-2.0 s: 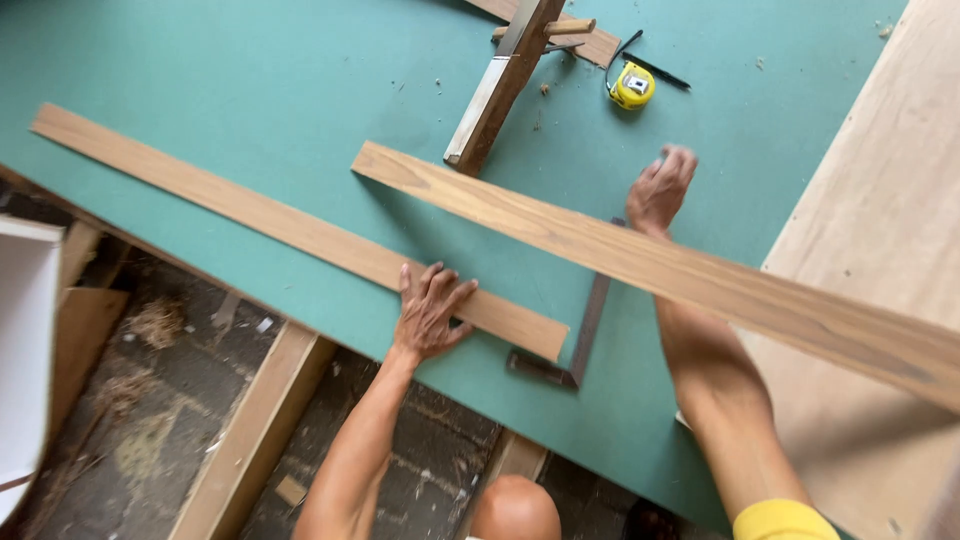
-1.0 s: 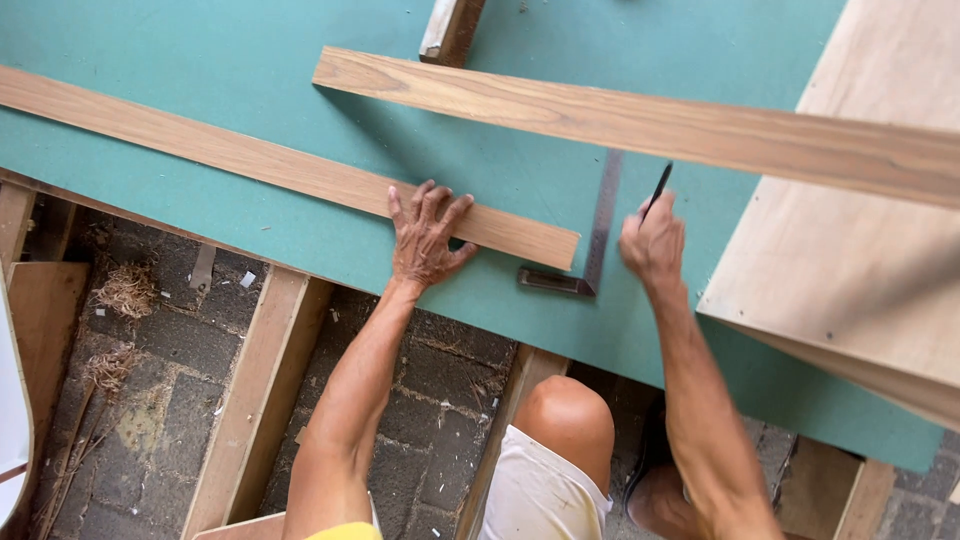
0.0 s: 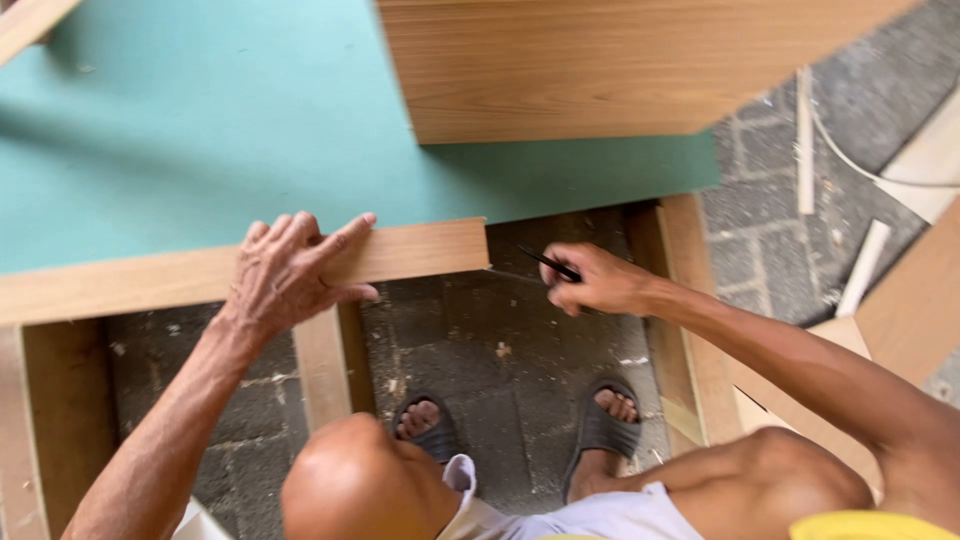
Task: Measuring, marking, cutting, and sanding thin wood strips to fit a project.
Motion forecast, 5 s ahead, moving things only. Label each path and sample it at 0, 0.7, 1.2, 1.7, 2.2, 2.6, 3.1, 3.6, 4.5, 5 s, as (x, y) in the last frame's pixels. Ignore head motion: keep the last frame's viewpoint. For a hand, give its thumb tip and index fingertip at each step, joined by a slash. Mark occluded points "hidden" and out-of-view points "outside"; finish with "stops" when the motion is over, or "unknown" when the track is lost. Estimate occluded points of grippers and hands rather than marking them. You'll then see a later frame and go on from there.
long thin wood veneer strip: (195, 276) (339, 304) (349, 305) (365, 316) (370, 315) (392, 304) stops
metal try square: (518, 278) (793, 401) (714, 299) (708, 267) (713, 270) (714, 275) (696, 282) stops
black pen: (555, 267) (835, 415) (705, 357) (708, 336) (710, 337) (727, 335) (704, 274) (536, 199) hidden hidden
left hand: (370, 289)/(365, 218) (606, 330)/(619, 281) (639, 342)/(669, 291) (679, 348)/(696, 287) (683, 342)/(698, 296) (683, 349)/(696, 297) (634, 329)/(658, 277) (420, 282)/(402, 230) outside unknown
right hand: (554, 298)/(546, 283) (768, 424)/(774, 398) (678, 366)/(689, 349) (688, 344)/(690, 333) (684, 347)/(697, 330) (728, 340)/(727, 329) (712, 285)/(710, 262) (570, 197)/(559, 187) unknown

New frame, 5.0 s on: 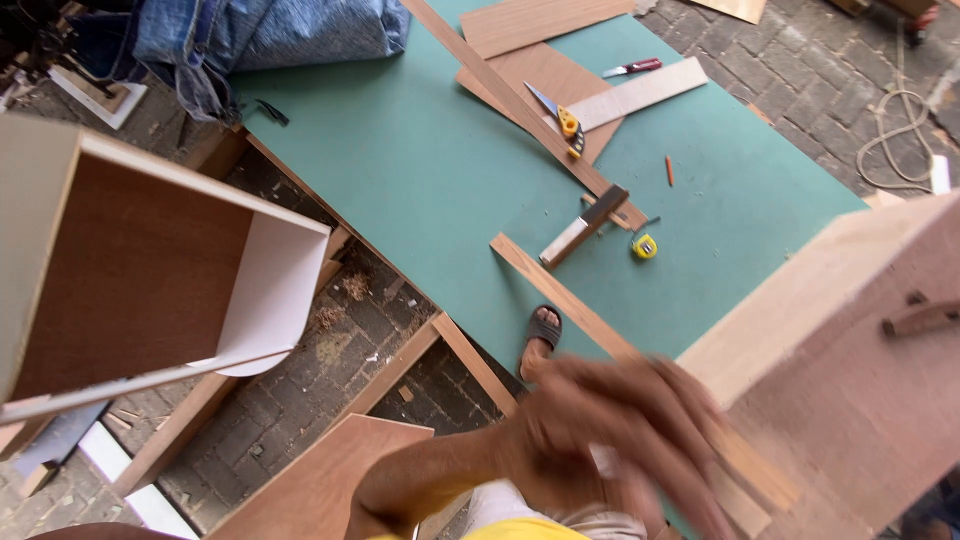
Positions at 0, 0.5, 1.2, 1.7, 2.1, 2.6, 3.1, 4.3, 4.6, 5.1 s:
red utility knife: (633, 67) (633, 67) (633, 67) (630, 6) (621, 62) (624, 297) outside outside outside outside
left hand: (618, 488)/(656, 486) (646, 53)/(659, 34) (500, 61)/(493, 58) (504, 49)/(499, 53) (585, 54)/(580, 71) (652, 279)/(643, 276) outside outside outside outside

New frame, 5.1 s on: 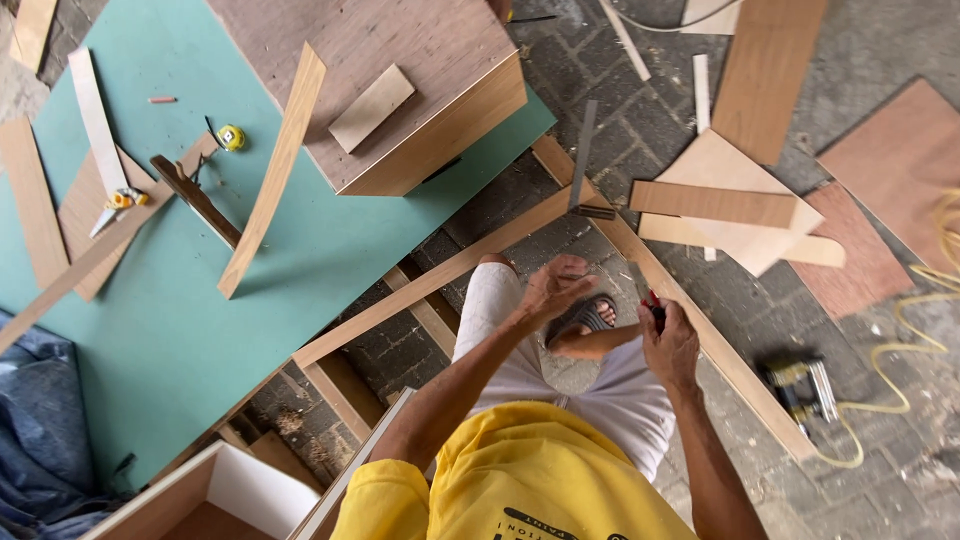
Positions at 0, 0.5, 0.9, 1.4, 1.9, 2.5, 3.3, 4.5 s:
long thin wood veneer strip: (435, 280) (432, 275) (424, 260) (363, 249) (360, 240) (374, 231) (385, 217) (400, 212)
metal try square: (579, 172) (579, 165) (577, 163) (562, 153) (513, 163) (522, 142) (531, 117) (531, 107)
red utility knife: (653, 306) (591, 210) (582, 207) (561, 204) (516, 210) (522, 185) (536, 165) (556, 155)
left hand: (595, 275)/(581, 262) (508, 223)/(513, 203) (491, 226)/(495, 205) (454, 202)/(464, 181) (429, 217)/(442, 197) (446, 206)/(457, 187) (514, 166)/(509, 139) (525, 152)/(522, 132)
right hand: (638, 306)/(656, 300) (592, 223)/(595, 198) (587, 214)/(588, 199) (558, 210)/(564, 199) (512, 214)/(519, 205) (522, 191)/(525, 181) (540, 169)/(539, 158) (549, 163)/(558, 149)

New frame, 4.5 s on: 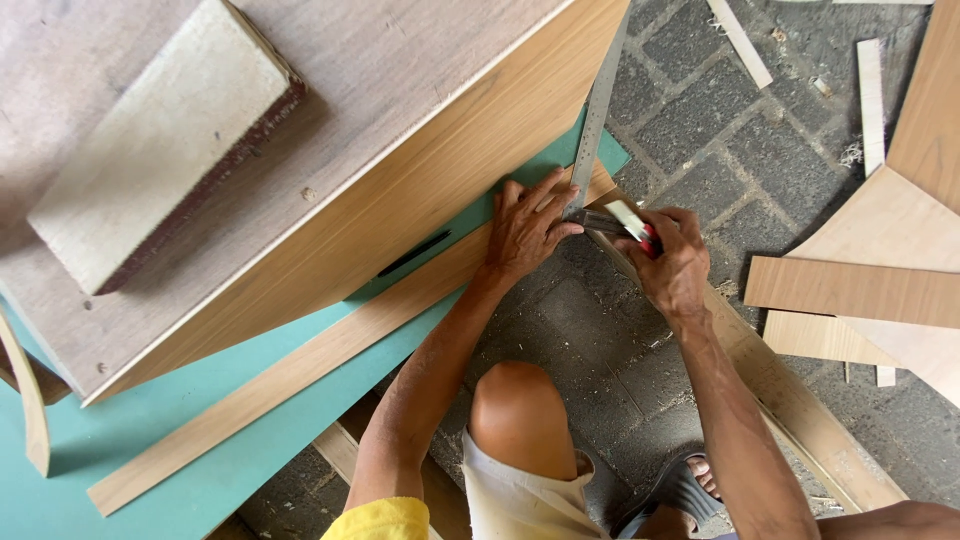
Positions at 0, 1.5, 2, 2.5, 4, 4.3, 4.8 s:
long thin wood veneer strip: (345, 339) (332, 344) (325, 353) stops
red utility knife: (639, 229) (672, 243) (676, 240) (678, 240) (594, 187) stops
right hand: (623, 242)/(641, 217) (640, 237)/(645, 228) (644, 234)/(648, 225) (647, 230)/(651, 221) (578, 237)/(604, 190) stops

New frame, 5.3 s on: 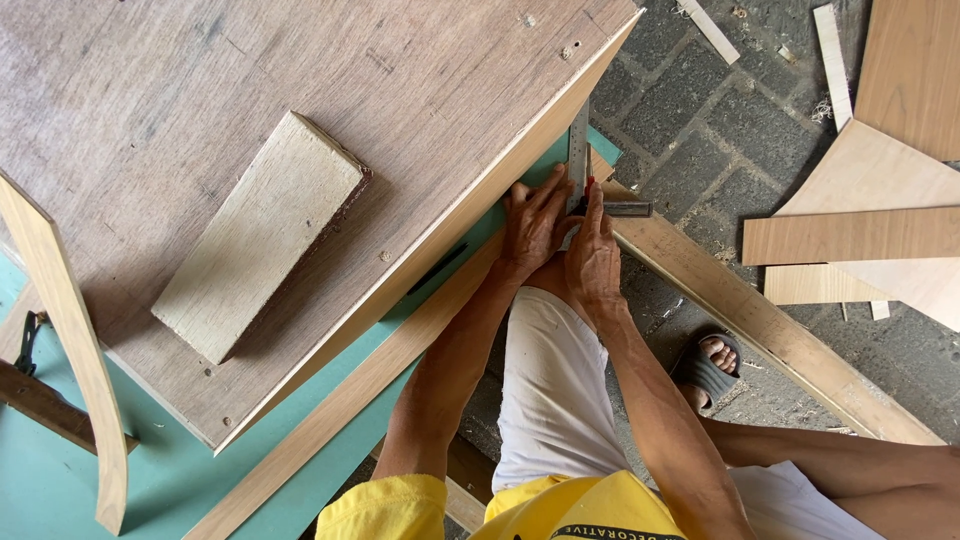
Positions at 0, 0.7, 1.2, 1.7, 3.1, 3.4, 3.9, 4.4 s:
red utility knife: (591, 185) (589, 190) (588, 213) (588, 223) (589, 188) (591, 185) (589, 182) (585, 205)
right hand: (578, 230)/(595, 184) (587, 241)/(596, 195) (591, 255)/(596, 211) (592, 251)/(591, 217) (587, 229)/(600, 186) (587, 225)/(598, 182) (587, 227)/(595, 181) (592, 244)/(595, 200)

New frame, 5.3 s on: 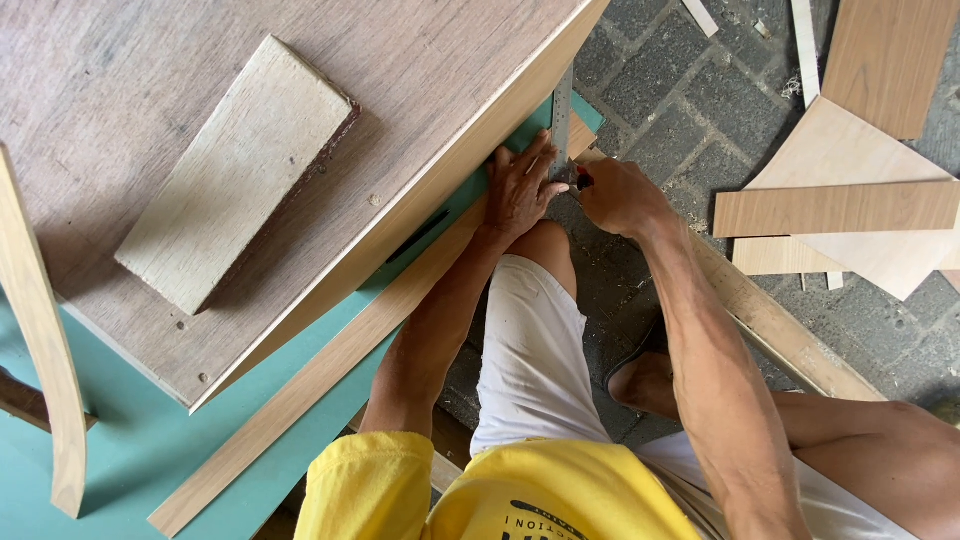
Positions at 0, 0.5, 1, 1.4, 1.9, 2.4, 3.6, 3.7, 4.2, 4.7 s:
long thin wood veneer strip: (360, 339) (351, 346) (347, 348) (355, 342) (357, 343) (348, 361) (340, 359) (341, 359) (342, 360) (349, 360)
metal try square: (561, 125) (562, 118) (558, 106) (670, 104) (708, 121) (691, 138) stops
red utility knife: (583, 179) (630, 140) (582, 173) (672, 186) (724, 187) (596, 186) (572, 156) (573, 157) (576, 149) (574, 143)
left hand: (566, 184)/(556, 150) (568, 186)/(557, 152) (565, 183)/(554, 147) (555, 183)/(552, 141) (547, 192)/(540, 155) (545, 192)/(543, 160) (542, 187)/(544, 154) stops
right hand: (590, 184)/(586, 167) (635, 156)/(622, 154) (580, 191)/(589, 161) (663, 203)/(673, 178) (714, 200)/(723, 175) (586, 197)/(591, 207) (555, 167)/(583, 165) (555, 167)/(584, 165) (567, 161)/(585, 168) (564, 156)/(590, 151)

